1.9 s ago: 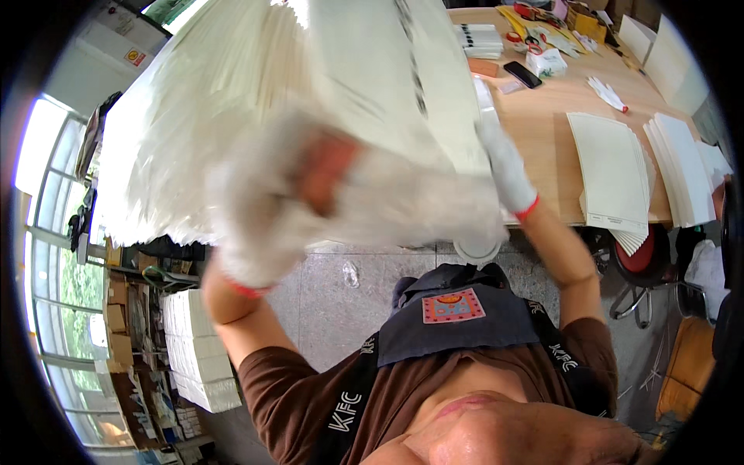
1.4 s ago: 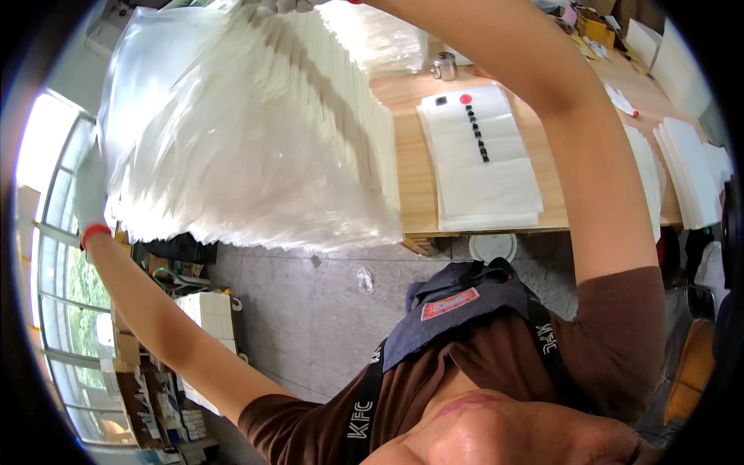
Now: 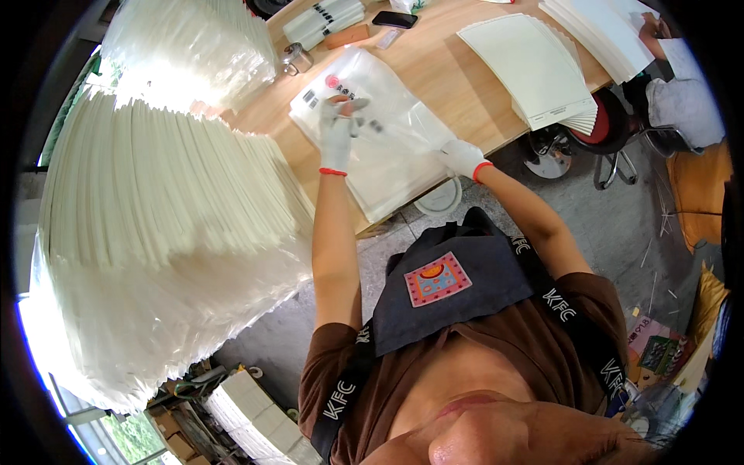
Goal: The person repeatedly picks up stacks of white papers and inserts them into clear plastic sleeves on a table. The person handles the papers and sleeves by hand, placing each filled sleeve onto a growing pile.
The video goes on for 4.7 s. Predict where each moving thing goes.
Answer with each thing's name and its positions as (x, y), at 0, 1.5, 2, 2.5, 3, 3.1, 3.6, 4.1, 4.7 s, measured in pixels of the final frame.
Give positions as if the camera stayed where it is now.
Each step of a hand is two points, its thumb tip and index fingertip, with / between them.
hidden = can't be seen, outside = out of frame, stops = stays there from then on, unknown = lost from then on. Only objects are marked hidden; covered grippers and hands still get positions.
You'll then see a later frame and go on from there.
clear printed plastic sleeve: (389, 114) (384, 118) (395, 134) (391, 137) (395, 148) (404, 161) (409, 176) (406, 157) (63, 269)
stack of white papers: (525, 67) (512, 136) (490, 118) (451, 166) (402, 156) (403, 162) (406, 172) (403, 150) (48, 253)
left hand: (348, 104)/(348, 103) (459, 153)/(460, 138) (368, 110)/(380, 91) (437, 210)/(448, 195) (439, 198)/(445, 186) (431, 218)/(436, 208) (401, 259)/(393, 261) (384, 231)/(385, 240) unknown
right hand: (432, 155)/(447, 166) (527, 152)/(524, 143) (510, 173)/(510, 161) (456, 150)/(447, 149) (456, 179)/(461, 167) (476, 175)/(480, 166) (487, 223)/(493, 223) (476, 172)/(473, 172) (125, 78)/(137, 96)

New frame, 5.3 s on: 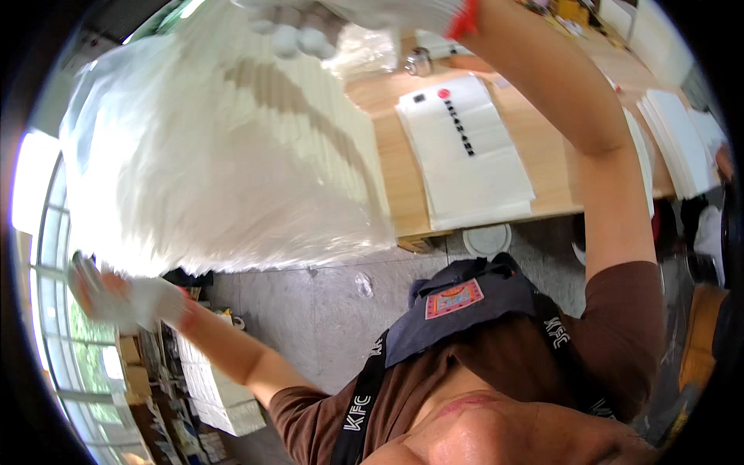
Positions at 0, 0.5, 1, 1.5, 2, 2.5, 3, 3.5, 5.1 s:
clear printed plastic sleeve: (467, 151) (467, 151) (468, 151) (468, 149) (475, 152) (498, 161) (498, 169) (486, 156) (454, 179)
stack of white papers: (639, 157) (639, 157) (639, 157) (639, 157) (616, 152) (602, 193) (587, 204) (544, 175) (511, 161)
left hand: (116, 251)/(93, 247) (478, 191)/(473, 188) (462, 150)/(461, 148) (512, 179)/(517, 173) (503, 183)/(504, 180) (538, 196)/(542, 189) (532, 222)/(539, 194) (463, 118)/(473, 104) (465, 148)/(474, 139)
right hand: (250, 20)/(269, 44) (510, 214)/(505, 225) (477, 174)/(477, 179) (467, 161)/(465, 158) (593, 201)/(594, 192) (561, 227)/(565, 221) (561, 222)/(561, 221) (563, 222)/(566, 219) (533, 165)/(511, 159)

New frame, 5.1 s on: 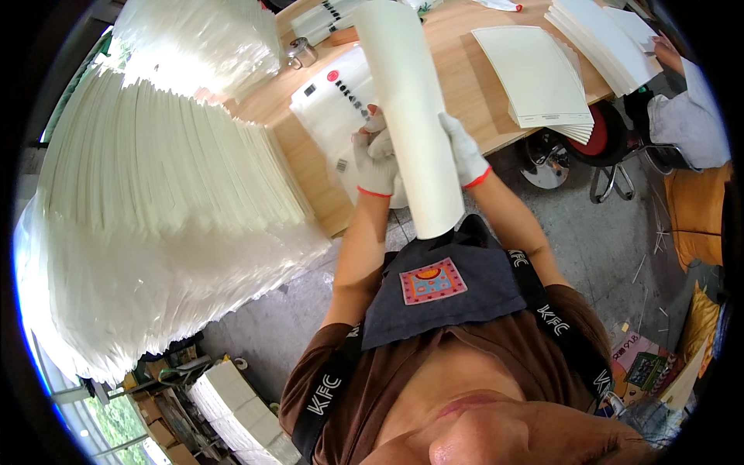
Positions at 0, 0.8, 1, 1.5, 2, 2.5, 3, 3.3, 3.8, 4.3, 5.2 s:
clear printed plastic sleeve: (366, 157) (388, 137) (392, 119) (393, 144) (411, 180) (410, 165) (351, 114) (86, 212) (35, 248) hidden hidden
stack of white papers: (413, 122) (452, 160) (453, 159) (404, 153) (410, 174) (407, 150) (344, 104) (65, 185) (35, 229) hidden hidden
clear printed plastic sleeve: hidden hidden hidden hidden (365, 130) (365, 130) (365, 130) (365, 130) (365, 130) (365, 130) (381, 110)
left hand: (364, 123)/(371, 111) (451, 185)/(468, 173) (425, 208)/(436, 199) (428, 193)/(428, 185) (383, 258)/(378, 263) (376, 261)/(370, 255) (365, 181)/(346, 190) unknown
right hand: (444, 116)/(420, 116) (478, 172)/(471, 157) (476, 142)/(461, 143) (437, 209)/(440, 194) (483, 234)/(489, 235) (498, 215)/(503, 218) (417, 160)/(401, 163) (194, 50)/(203, 56) (76, 138)/(103, 145) (436, 181)/(435, 196) (410, 146)/(409, 149)

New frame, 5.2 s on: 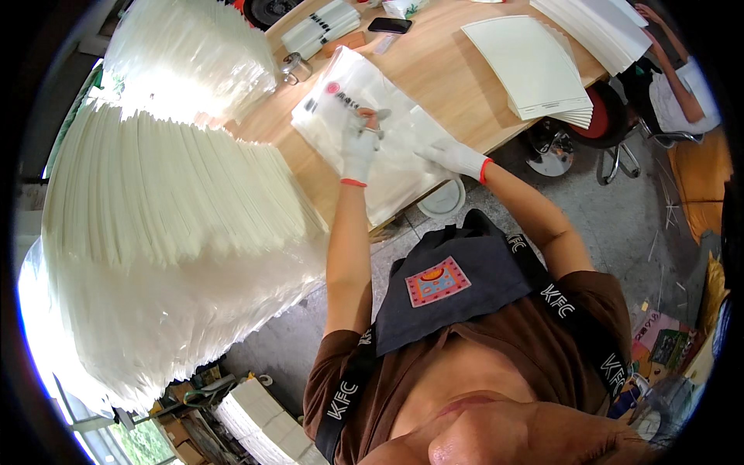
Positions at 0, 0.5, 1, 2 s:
clear printed plastic sleeve: (384, 116) (394, 128) (401, 118) (393, 134)
stack of white papers: (525, 65) (525, 65) (549, 60) (505, 105)
left hand: (374, 116)/(373, 114) (416, 157)/(413, 150) (459, 128)/(461, 123) (379, 101)/(386, 84)
right hand: (416, 149)/(415, 153) (458, 175)/(451, 168) (531, 111)/(530, 107) (518, 164)/(524, 157)

